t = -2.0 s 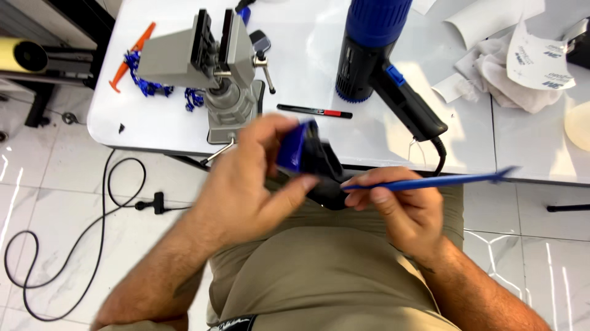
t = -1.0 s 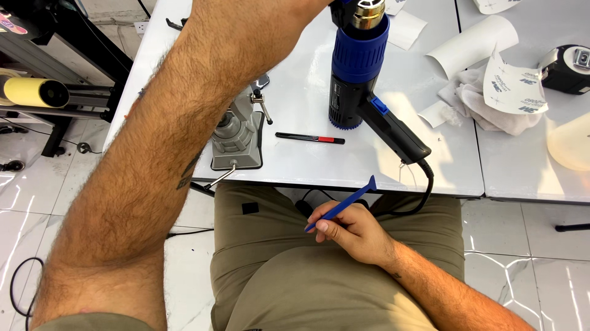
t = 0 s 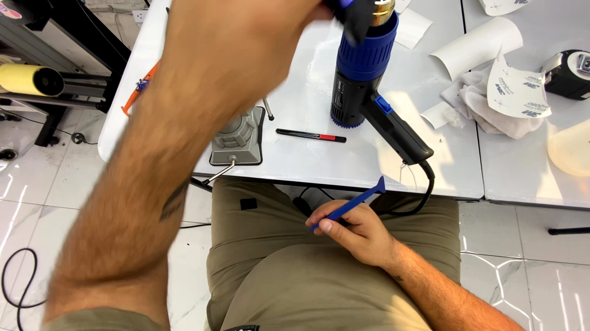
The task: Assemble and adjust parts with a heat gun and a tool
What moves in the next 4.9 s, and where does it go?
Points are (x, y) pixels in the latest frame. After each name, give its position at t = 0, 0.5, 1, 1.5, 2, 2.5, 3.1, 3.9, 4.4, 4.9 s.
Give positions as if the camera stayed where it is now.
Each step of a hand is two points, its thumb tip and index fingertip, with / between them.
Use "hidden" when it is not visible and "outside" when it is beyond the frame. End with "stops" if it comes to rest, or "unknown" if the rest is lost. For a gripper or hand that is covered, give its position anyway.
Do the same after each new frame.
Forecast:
blue-wrapped black plastic cap: (355, 16) (311, 183) (299, 179) (297, 179) (298, 180) (299, 187) (298, 207) (303, 209) stops
blue plastic tucking tool: (348, 205) (377, 179) (362, 148) (336, 153) (337, 156) (377, 147) (393, 212) (382, 223) (387, 225) (371, 236)
left hand: (299, 57)/outside (310, 207)/(305, 156) (299, 204)/(305, 157) (296, 204)/(305, 161) (291, 201)/(306, 163) (306, 209)/(307, 168) (315, 233)/(312, 187) (317, 235)/(314, 188) (317, 237)/(315, 191) (315, 239)/(313, 194)
right hand: (324, 220)/(315, 222) (344, 198)/(335, 175) (356, 176)/(348, 171) (340, 166)/(342, 160) (340, 171)/(342, 167) (367, 168)/(355, 168) (362, 207)/(347, 193) (341, 211)/(331, 200) (349, 215)/(337, 203) (333, 220)/(320, 206)

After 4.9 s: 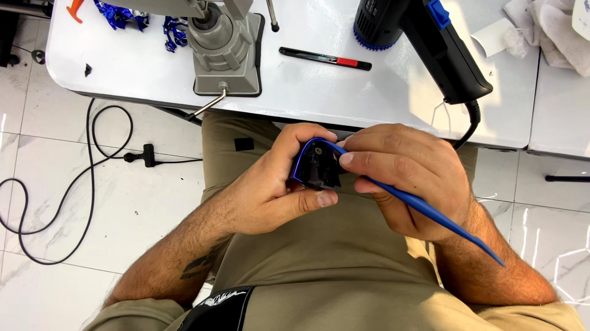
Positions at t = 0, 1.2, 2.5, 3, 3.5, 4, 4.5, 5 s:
blue-wrapped black plastic cap: (316, 165) (326, 170) (301, 174) (298, 171) (293, 166) (317, 164) (300, 142) (309, 121)
blue plastic tucking tool: (419, 205) (378, 145) (346, 88) (360, 86) stops
left hand: (331, 198)/(331, 139) (333, 194)/(326, 124) (306, 204)/(317, 162) unknown
right hand: (364, 180)/(347, 160) (352, 155)/(344, 134) (360, 100)/(364, 84) (317, 157)/(301, 120) (306, 198)/(295, 148) (330, 178)/(315, 146) (313, 159)/(288, 126) (343, 125)/(301, 119)

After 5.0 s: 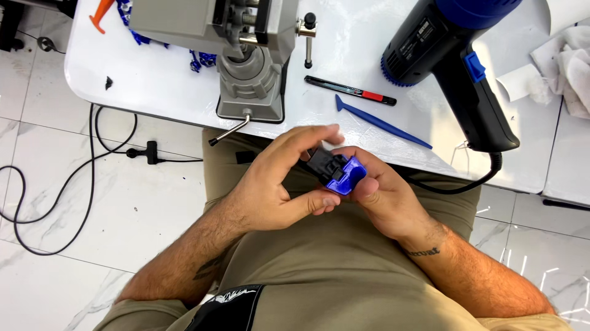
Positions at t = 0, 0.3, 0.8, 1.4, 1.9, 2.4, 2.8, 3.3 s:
blue-wrapped black plastic cap: (336, 172) (330, 175) (323, 190) (319, 194) (317, 198) (319, 205) (324, 220) (330, 229)
left hand: (340, 198)/(328, 123) (337, 200)/(329, 147) (343, 218)/(322, 170) (344, 223)/(311, 173) (340, 209)/(311, 161) (337, 203)/(330, 173) (346, 241)/(333, 192) (352, 279)/(335, 197)
right hand: (374, 184)/(324, 160) (365, 202)/(322, 160) (346, 206)/(351, 169) (345, 206)/(346, 174) (348, 205)/(351, 186) (350, 203)/(333, 192) (350, 236)/(350, 204) (354, 254)/(354, 193)

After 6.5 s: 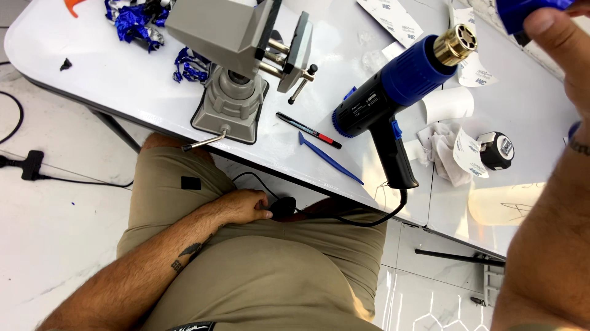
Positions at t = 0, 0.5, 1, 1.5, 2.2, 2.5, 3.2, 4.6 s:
blue-wrapped black plastic cap: (527, 13) (424, 198) (359, 214) (353, 213) (334, 213) (334, 207) (338, 208) (334, 214)
left hand: (271, 216)/(266, 208) (313, 221)/(311, 215) (350, 222)/(358, 189) (351, 225)/(353, 189) (347, 203)/(350, 198) (348, 217)/(351, 198) (344, 226)/(354, 198) (329, 204)/(338, 196)
right hand: (527, 31)/outside (464, 199)/(412, 168) (384, 208)/(337, 190) (377, 204)/(334, 190) (360, 205)/(324, 191) (360, 206)/(325, 185) (363, 210)/(331, 186) (359, 210)/(324, 189)

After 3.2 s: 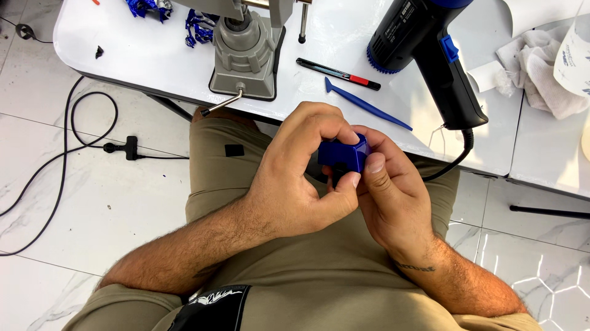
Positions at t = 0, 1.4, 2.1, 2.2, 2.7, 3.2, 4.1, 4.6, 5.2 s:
blue-wrapped black plastic cap: (344, 155) (343, 164) (330, 163) (351, 161) outside outside hidden hidden (402, 187)
left hand: (348, 176)/(352, 140) (329, 151)/(340, 141) (316, 152)/(324, 129) (260, 163)/(311, 109) (311, 171)/(306, 167) (307, 172)/(302, 167) (271, 299)/(225, 294) unknown
right hand: (376, 155)/(344, 132) (373, 156)/(337, 137) (360, 155)/(330, 136) (381, 172)/(352, 130) outside outside unknown

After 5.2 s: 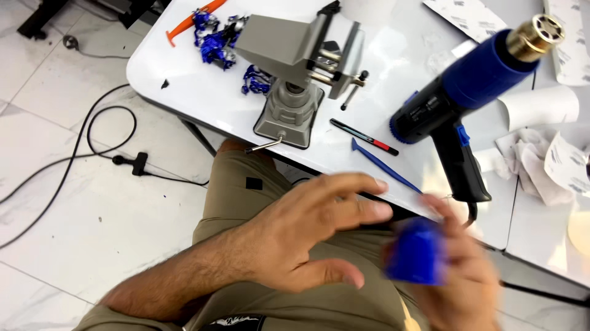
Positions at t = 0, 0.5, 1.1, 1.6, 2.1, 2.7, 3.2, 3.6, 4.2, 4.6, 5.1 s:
blue-wrapped black plastic cap: (416, 251) (361, 227) (355, 228) (353, 223) (345, 229) (342, 235) (345, 224) (464, 209) outside (478, 211) (417, 219)
left hand: (357, 276)/(373, 207) (349, 239)/(377, 201) (348, 210)/(384, 208) (372, 228)/(381, 189) (349, 230)/(367, 231) (368, 247)/(374, 232) (348, 180)/(359, 186) (329, 196)/(318, 212) (314, 214)/(308, 213) (319, 220)/(305, 221) (349, 210)/(354, 212)
right hand: (412, 242)/(452, 194) (376, 234)/(344, 270) (366, 239)/(330, 241) (361, 239)/(332, 255) (352, 242)/(327, 267) (327, 258)/(315, 241) (344, 253)/(325, 244) (469, 237)/(429, 203) outside (479, 237)/(445, 204) (425, 246)/(385, 224)

